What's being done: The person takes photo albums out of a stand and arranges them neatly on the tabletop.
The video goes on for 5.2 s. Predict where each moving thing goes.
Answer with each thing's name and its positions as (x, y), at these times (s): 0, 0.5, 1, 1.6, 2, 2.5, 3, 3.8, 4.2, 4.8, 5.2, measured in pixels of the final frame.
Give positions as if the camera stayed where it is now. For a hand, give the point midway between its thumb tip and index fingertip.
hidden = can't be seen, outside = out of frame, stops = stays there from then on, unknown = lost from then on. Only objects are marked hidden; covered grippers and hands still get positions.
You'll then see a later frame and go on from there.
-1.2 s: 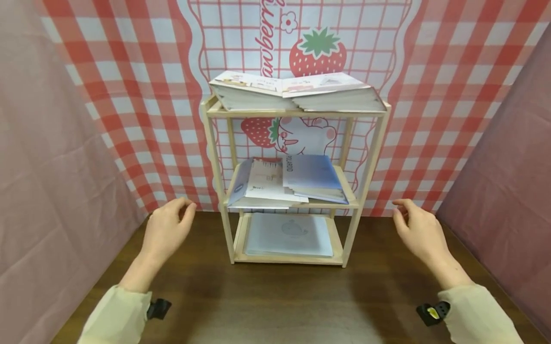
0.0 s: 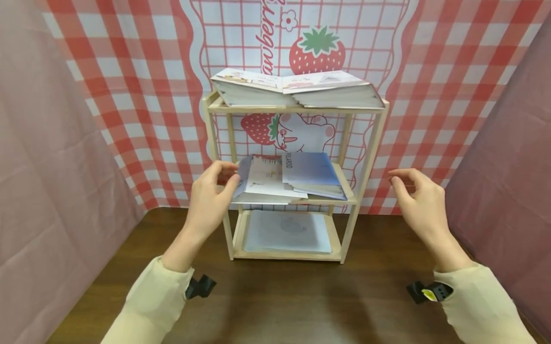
left hand: (245, 172) (266, 157) (278, 141) (291, 118) (298, 106) (296, 100) (296, 94) (295, 103) (295, 96) (295, 98) (294, 102)
right hand: (396, 175) (395, 159) (389, 144) (385, 114) (377, 102) (374, 100) (374, 98) (385, 103) (391, 100) (389, 96) (393, 102)

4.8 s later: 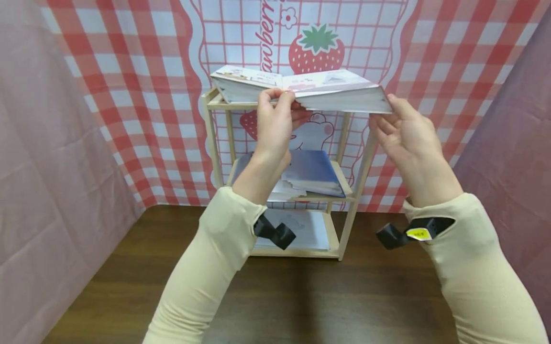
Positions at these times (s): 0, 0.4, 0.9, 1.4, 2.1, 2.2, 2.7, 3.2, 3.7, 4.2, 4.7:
white photo album with pink spine and crib picture: (334, 90) (335, 91) (334, 92) (332, 95) (331, 97) (332, 97) (333, 97) (332, 98) (332, 102) (334, 107) (335, 113)
left hand: (295, 95) (294, 99) (298, 108) (297, 113) (307, 123) (307, 125) (309, 131) (308, 136) (309, 143) (308, 147) (308, 150)
right hand: (387, 94) (392, 99) (390, 108) (387, 116) (387, 129) (386, 130) (382, 131) (379, 138) (379, 141) (375, 144) (376, 149)

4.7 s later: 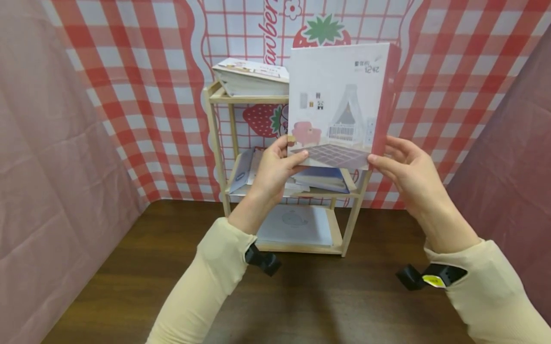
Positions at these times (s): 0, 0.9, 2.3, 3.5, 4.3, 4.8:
white photo album with pink spine and crib picture: (340, 107) (347, 121) (360, 151) (371, 170) (385, 183) (390, 193)
left hand: (311, 146) (316, 155) (327, 182) (342, 198) (352, 210) (356, 219)
right hand: (381, 145) (387, 157) (394, 186) (406, 205) (416, 218) (418, 227)

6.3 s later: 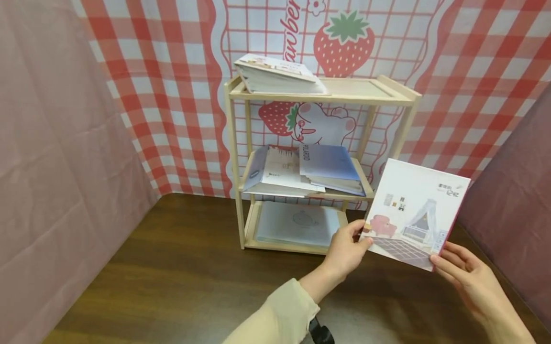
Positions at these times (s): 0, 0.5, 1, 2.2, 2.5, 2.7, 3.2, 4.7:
white photo album with pink spine and crib picture: (414, 215) (414, 221) (421, 227) (413, 239) (411, 242) (408, 246) (405, 254) (399, 264)
left hand: (378, 232) (378, 237) (383, 241) (384, 252) (385, 254) (386, 258) (386, 267) (380, 270)

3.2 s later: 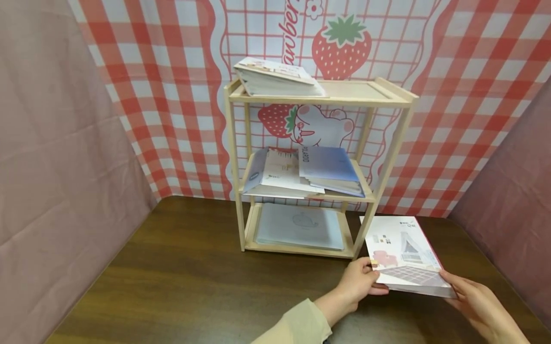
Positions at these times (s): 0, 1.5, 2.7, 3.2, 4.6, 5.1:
white photo album with pink spine and crib picture: (404, 254) (401, 263) (394, 254) (391, 250) (385, 242) (385, 242)
left hand: (386, 267) (380, 270) (378, 272) (378, 270) (373, 262) (373, 262)
right hand: (439, 275) (438, 279) (430, 272) (425, 268) (417, 263) (417, 261)

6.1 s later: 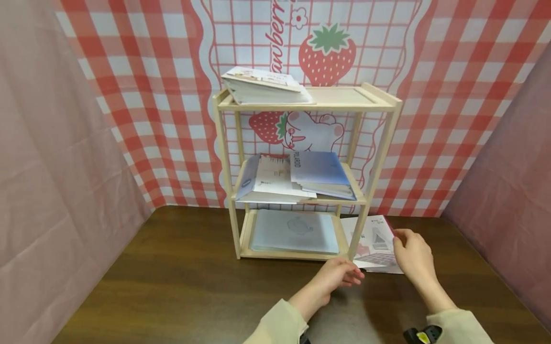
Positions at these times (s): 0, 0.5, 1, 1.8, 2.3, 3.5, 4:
left hand: (361, 268) (361, 257) (350, 238) (310, 203) (288, 176) (246, 116) (240, 100)
right hand: (399, 233) (381, 223) (366, 207) (353, 177) (351, 159) (334, 109) (316, 107)

